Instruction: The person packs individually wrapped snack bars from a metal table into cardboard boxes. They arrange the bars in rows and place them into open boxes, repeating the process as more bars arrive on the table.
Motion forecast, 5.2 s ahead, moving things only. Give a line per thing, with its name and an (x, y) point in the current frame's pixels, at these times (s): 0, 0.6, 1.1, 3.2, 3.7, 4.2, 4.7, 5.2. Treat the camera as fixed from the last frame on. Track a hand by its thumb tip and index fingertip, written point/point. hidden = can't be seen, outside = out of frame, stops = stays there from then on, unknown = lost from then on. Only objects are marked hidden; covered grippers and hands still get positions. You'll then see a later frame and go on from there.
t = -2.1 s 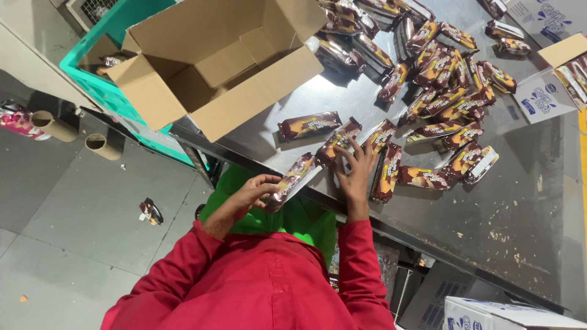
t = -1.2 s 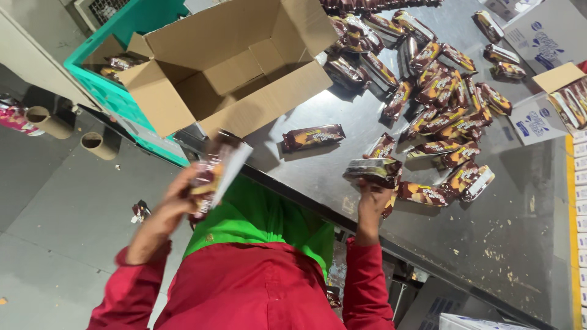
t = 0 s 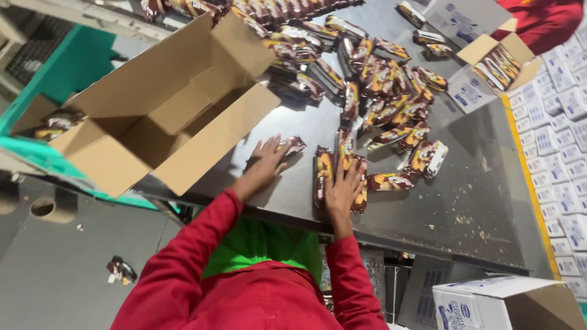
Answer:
row of brown wrapped snack bars: (339, 174) (303, 171) (303, 177) (318, 188) (316, 193) (311, 193) (307, 174) (175, 120)
left hand: (285, 165)/(290, 139) (313, 184)/(302, 155) (294, 181)/(287, 161) outside (275, 196)/(269, 178) (288, 180)/(276, 179) (247, 197)/(199, 174) (134, 141)/(72, 131)
right hand: (325, 174)/(343, 158) (334, 192)/(342, 179) (334, 182)/(335, 179) (363, 204)/(370, 205) (361, 209)/(366, 204) (336, 199)/(357, 193) (345, 184)/(403, 177) (217, 114)/(256, 79)

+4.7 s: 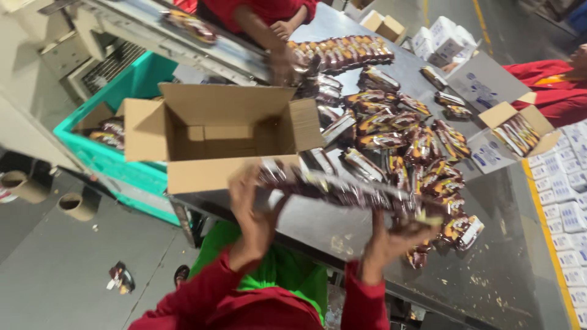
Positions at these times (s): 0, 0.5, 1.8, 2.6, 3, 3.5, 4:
row of brown wrapped snack bars: (344, 192) (240, 122) (237, 134) (240, 123) stops
row of brown wrapped snack bars: hidden hidden hidden (333, 202) (329, 201) (317, 201) (319, 204)
left hand: (291, 196)/(260, 165) (208, 130)/(168, 111) (214, 139)/(217, 124) (324, 202)/(314, 171) (306, 205)/(310, 184) (322, 211)/(318, 179) (324, 212)/(320, 181)
right hand: (378, 209)/(435, 214) (278, 123)/(318, 102) (329, 99)/(354, 91) (331, 212)/(357, 191) (335, 205)/(357, 200) (374, 195)/(401, 183) (371, 215)/(394, 202)

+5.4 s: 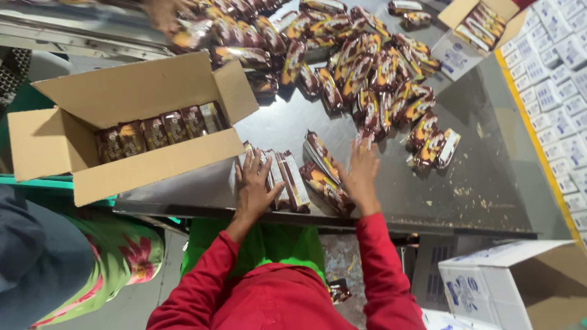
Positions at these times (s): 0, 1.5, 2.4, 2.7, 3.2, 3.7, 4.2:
row of brown wrapped snack bars: (293, 181) (297, 181) (92, 80) (99, 100) (145, 119) stops
open brown cardboard box: (142, 126) (142, 126) (142, 126) (142, 126) (142, 126) (137, 121) (123, 123)
left hand: (284, 184)/(270, 157) (267, 168)/(240, 154) (32, 107)/outside (47, 120)/outside (120, 137)/(99, 104) (128, 150)/(114, 106) (112, 133)/(93, 113)
right hand: (333, 162)/(354, 140) (355, 169)/(360, 179) (173, 95)/(224, 56) (146, 106)/(183, 79) (163, 107)/(162, 84) (195, 44)/(199, 25) (237, 104)/(257, 91)

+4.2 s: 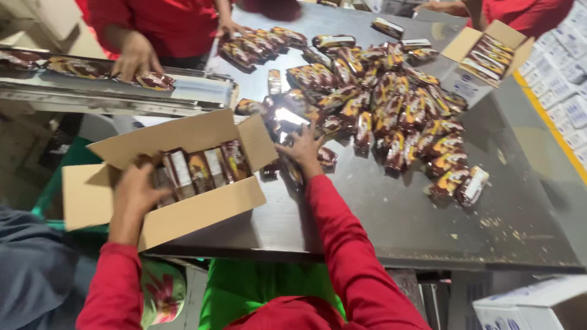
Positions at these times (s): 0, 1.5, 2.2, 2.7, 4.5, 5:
row of brown wrapped snack bars: hidden (325, 218) (310, 204) (321, 198) (310, 219) (314, 217)
left hand: (168, 185)/(153, 168) (302, 232)/(302, 211) (310, 234)/(302, 213) (269, 259)/(264, 255) (310, 232)/(294, 199) (311, 226)/(296, 197)
right hand: (274, 147)/(291, 133) (376, 205)/(399, 193) (288, 181)/(295, 172) (300, 173)/(309, 168) (356, 170)/(369, 154) (366, 205)/(376, 190)

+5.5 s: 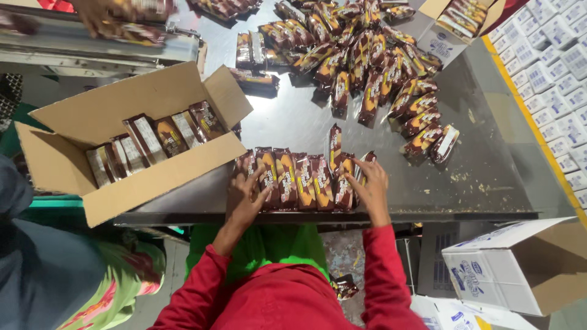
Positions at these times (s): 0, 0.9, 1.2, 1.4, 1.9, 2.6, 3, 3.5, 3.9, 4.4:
row of brown wrapped snack bars: (293, 180) (288, 182) (240, 198) (229, 193) (291, 200) (128, 154) (143, 154) (152, 152) (158, 147) (158, 147)
open brown cardboard box: (142, 142) (142, 142) (142, 142) (142, 142) (142, 142) (142, 142) (142, 142) (160, 153) (130, 143) (170, 148)
left hand: (268, 189)/(260, 167) (262, 178)/(249, 180) (248, 190)/(231, 170) (239, 189)/(219, 170) (247, 214)/(191, 205) (105, 176)/(63, 174) (161, 174)/(134, 145) (210, 180)/(185, 156) (187, 176)/(164, 160) (180, 188)/(170, 169)
right hand: (349, 176)/(356, 165) (341, 174)/(348, 154) (259, 173)/(264, 145) (217, 168)/(221, 139) (302, 174)/(323, 151) (183, 121)/(199, 101) (173, 156)/(153, 124) (192, 151)/(179, 124) (381, 83)/(402, 68) (390, 126)/(411, 120)

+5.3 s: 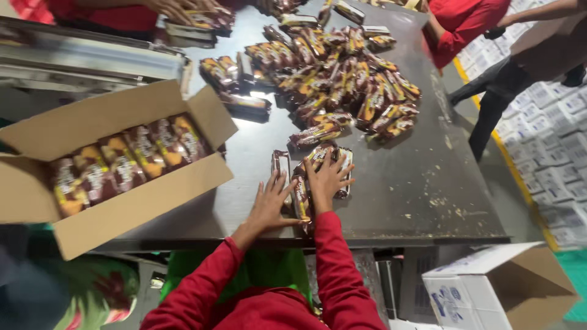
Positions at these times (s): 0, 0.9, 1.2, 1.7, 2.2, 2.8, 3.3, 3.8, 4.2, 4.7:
row of brown wrapped snack bars: (310, 179) (298, 175) (305, 173) (282, 198) (263, 198) (270, 200) (268, 204) (273, 200) (286, 196) (120, 131)
left hand: (300, 224)/(294, 181) (287, 201)/(276, 174) (288, 187)/(277, 162) (284, 221)/(278, 191) (261, 217)/(254, 190) (246, 203)/(235, 184) (235, 199)/(217, 183) (250, 198)/(220, 199) (250, 211)/(208, 189) (75, 155)/outside
right hand: (305, 161)/(331, 150) (307, 175)/(317, 159) (325, 164)/(335, 151) (290, 191)/(304, 173) (290, 140)/(289, 122) (312, 191)/(316, 190) (404, 155)/(378, 108) (300, 198)/(319, 187) (314, 206)/(345, 186) (170, 117)/(199, 78)

